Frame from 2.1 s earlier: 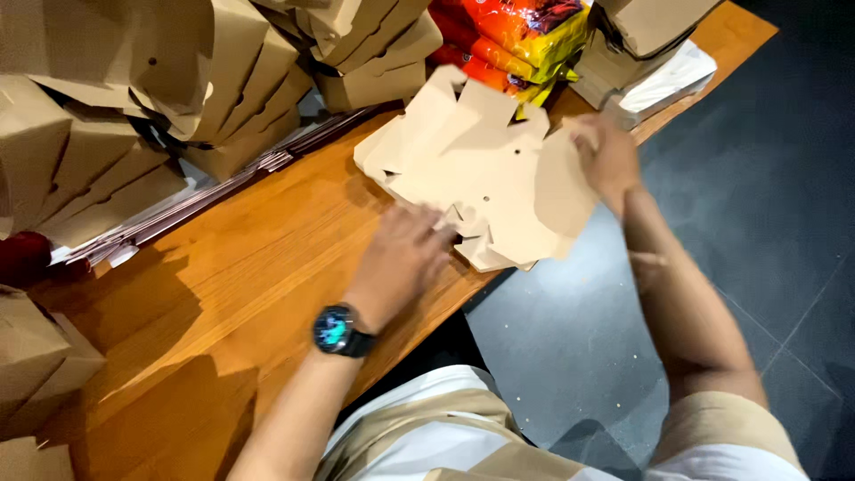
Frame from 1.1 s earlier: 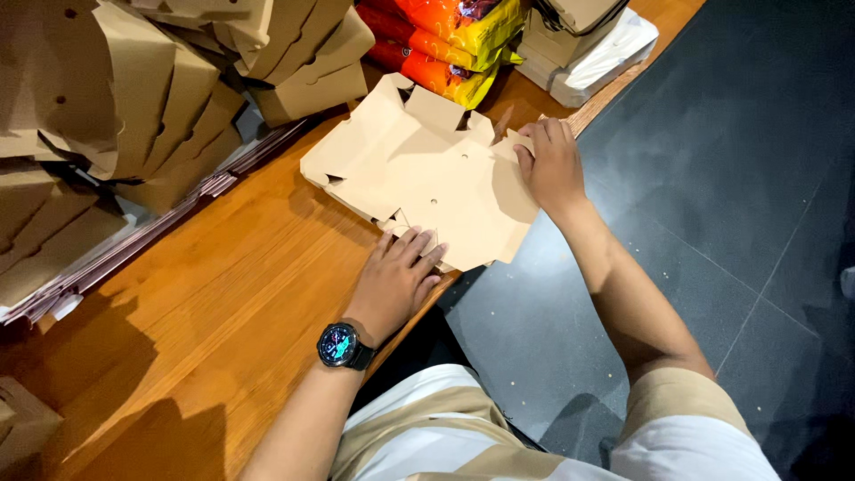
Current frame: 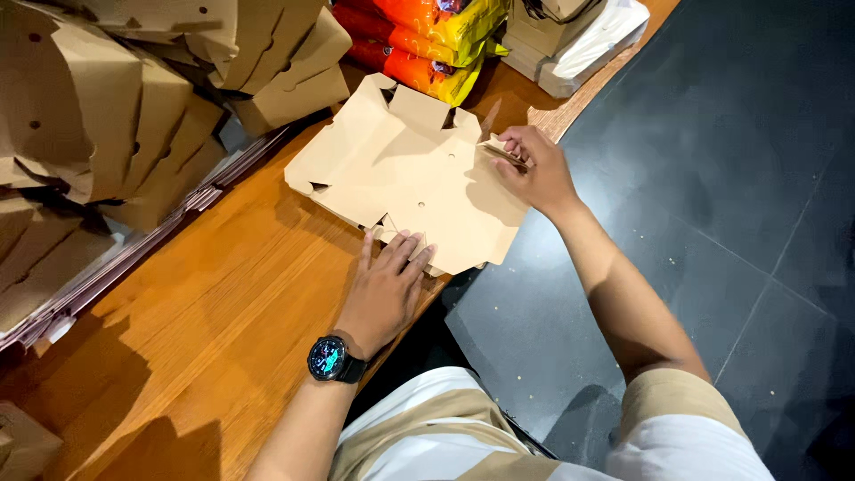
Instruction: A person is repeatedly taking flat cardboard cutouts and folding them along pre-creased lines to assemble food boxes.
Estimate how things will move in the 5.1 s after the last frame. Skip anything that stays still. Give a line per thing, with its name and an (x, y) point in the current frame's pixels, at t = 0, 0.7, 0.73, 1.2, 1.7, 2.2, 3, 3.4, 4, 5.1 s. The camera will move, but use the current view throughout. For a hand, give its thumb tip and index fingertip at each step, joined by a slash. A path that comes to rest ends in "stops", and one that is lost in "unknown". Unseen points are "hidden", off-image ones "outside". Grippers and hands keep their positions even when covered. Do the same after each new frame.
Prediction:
brown cardboard food box cutout: (422, 178) (422, 178) (422, 177) (429, 157) (466, 185) (213, 441) (208, 407) (220, 386) (196, 390) (176, 399)
left hand: (420, 278)/(433, 252) (421, 279)/(433, 251) (421, 279)/(433, 250) (365, 269)/(374, 223) (179, 374)/(226, 329) outside (275, 300)/(265, 341) (277, 300)/(271, 340) (262, 351)/(268, 356) (249, 350)/(257, 349)
right hand: (496, 160)/(501, 141) (506, 152)/(505, 148) (505, 155)/(504, 149) (523, 115)/(527, 115) (480, 93)/(470, 77) (205, 283)/(176, 261) (332, 337)/(346, 320) (341, 357)/(345, 340) (291, 340)/(296, 340) (264, 345)/(280, 346)

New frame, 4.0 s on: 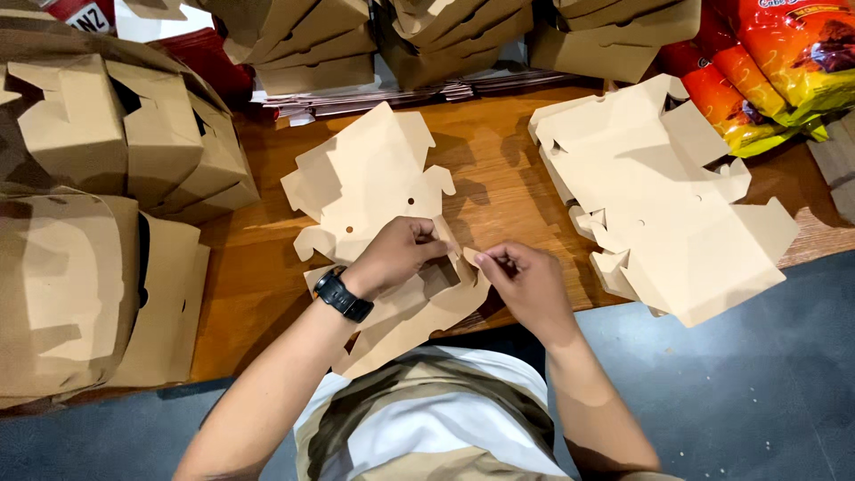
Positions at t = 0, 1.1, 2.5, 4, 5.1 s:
brown cardboard food box cutout: (387, 240) (370, 236) (401, 232) (395, 232) (388, 229)
left hand: (446, 248)/(445, 255) (442, 241)/(449, 245) (435, 324)/(443, 314) (479, 261)/(477, 268) (472, 256)/(480, 255)
right hand: (480, 258)/(481, 260) (453, 245)/(460, 255) (467, 333)/(508, 358) (503, 259)/(504, 289) (496, 251)/(489, 282)

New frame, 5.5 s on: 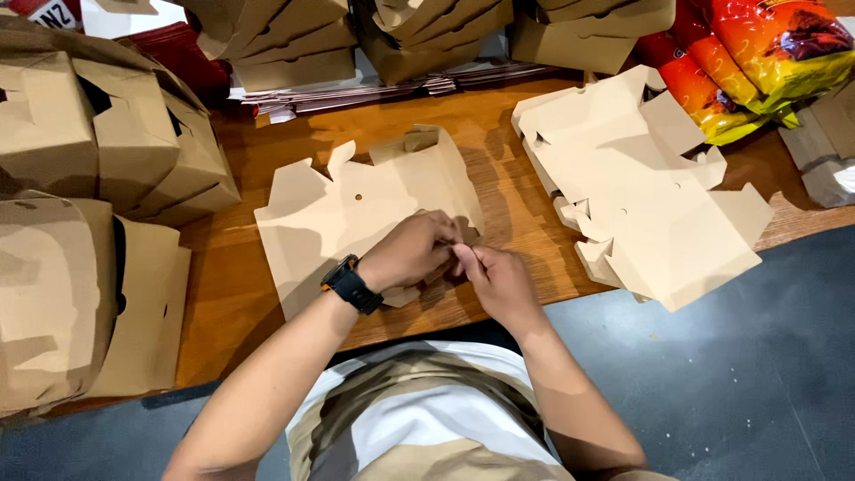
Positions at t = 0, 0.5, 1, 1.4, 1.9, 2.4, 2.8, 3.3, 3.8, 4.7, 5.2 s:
brown cardboard food box cutout: (374, 223) (374, 223) (409, 209) (430, 171) (439, 178) (424, 184) (421, 186) (422, 174) (431, 166) (417, 211) (451, 208)
left hand: (456, 252)/(466, 248) (471, 254)/(468, 248) (487, 249)/(488, 249) (482, 177)/(478, 182) (462, 181)/(462, 166) (460, 200)/(455, 179) (466, 205)/(462, 187) (478, 215)/(480, 198) (475, 218)/(482, 203) (450, 274)/(456, 271) (411, 283)/(408, 277)
right hand: (459, 246)/(462, 274) (493, 237)/(472, 269) (511, 256)/(495, 273) (447, 290)/(472, 272) (512, 231)/(511, 249) (495, 209)/(497, 206) (500, 206)/(500, 201) (504, 209)/(498, 210) (485, 217)/(491, 220) (478, 266)/(498, 211) (456, 301)/(458, 263)

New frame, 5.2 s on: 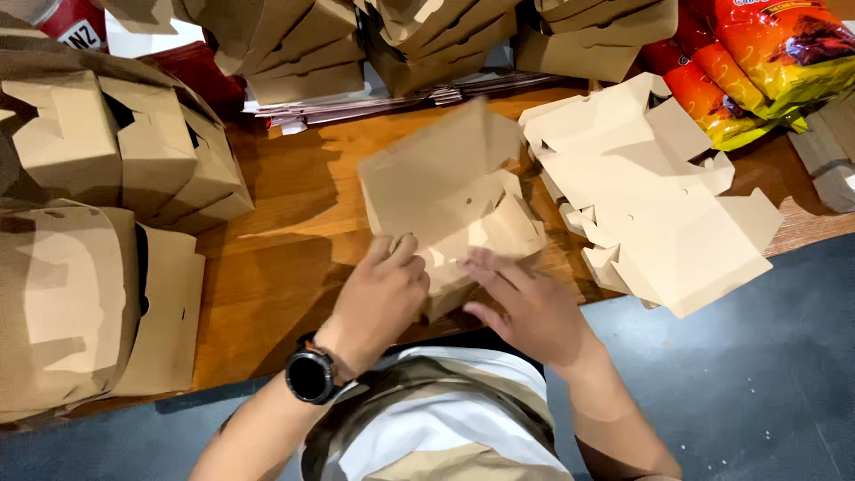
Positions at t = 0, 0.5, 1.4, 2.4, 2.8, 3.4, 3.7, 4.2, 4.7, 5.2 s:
brown cardboard food box cutout: (454, 214) (483, 259) (495, 264) (431, 281) (404, 222) (408, 254) (398, 270) (398, 274) (396, 277) (387, 278)
left hand: (416, 288)/(413, 282) (376, 302)/(365, 273) (370, 286)/(381, 273) (378, 182)/(376, 191) (445, 176)/(410, 208) (419, 165)/(414, 193) (431, 211)/(430, 236) (425, 218)/(421, 242) (432, 219)/(426, 245) (437, 214)/(413, 260)
right hand: (459, 305)/(460, 268) (425, 355)/(406, 322) (411, 255)/(400, 233) (458, 208)/(460, 205) (470, 210)/(469, 219) (467, 228)/(469, 228) (456, 235)/(457, 235) (449, 241)/(451, 248) (447, 247)/(454, 240) (451, 247)/(459, 255)

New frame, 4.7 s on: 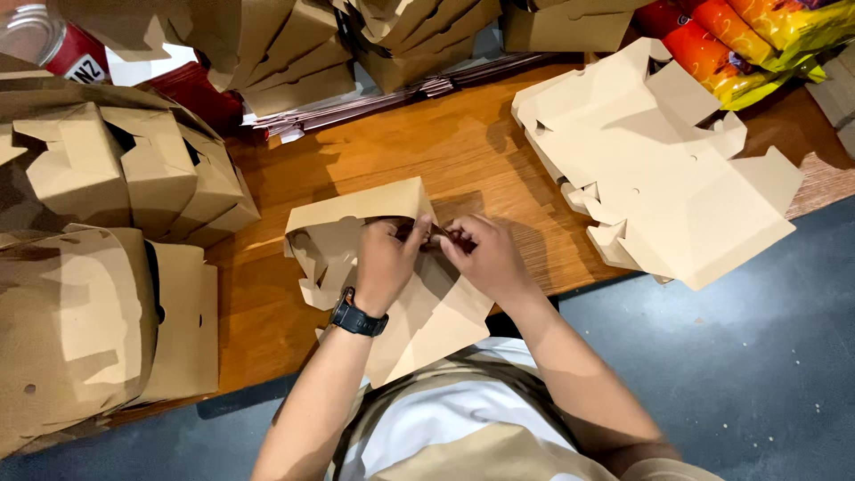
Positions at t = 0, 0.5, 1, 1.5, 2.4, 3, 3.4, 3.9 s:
brown cardboard food box cutout: (397, 274) (390, 276) (373, 275) (405, 279) (391, 154) (377, 148) (360, 146) (353, 151)
left hand: (426, 214)/(424, 240) (432, 208)/(413, 256) (430, 351)/(446, 336) (311, 302)/(310, 304) (391, 245)/(387, 239) (396, 229)/(393, 229) (396, 227)/(398, 227) (402, 231)/(403, 230)
right hand: (445, 240)/(451, 233) (450, 240)/(459, 247) (435, 240)/(443, 239) (433, 227)/(434, 212) (441, 214)/(450, 229) (422, 200)/(423, 217) (413, 199)/(433, 222) (407, 202)/(429, 235)

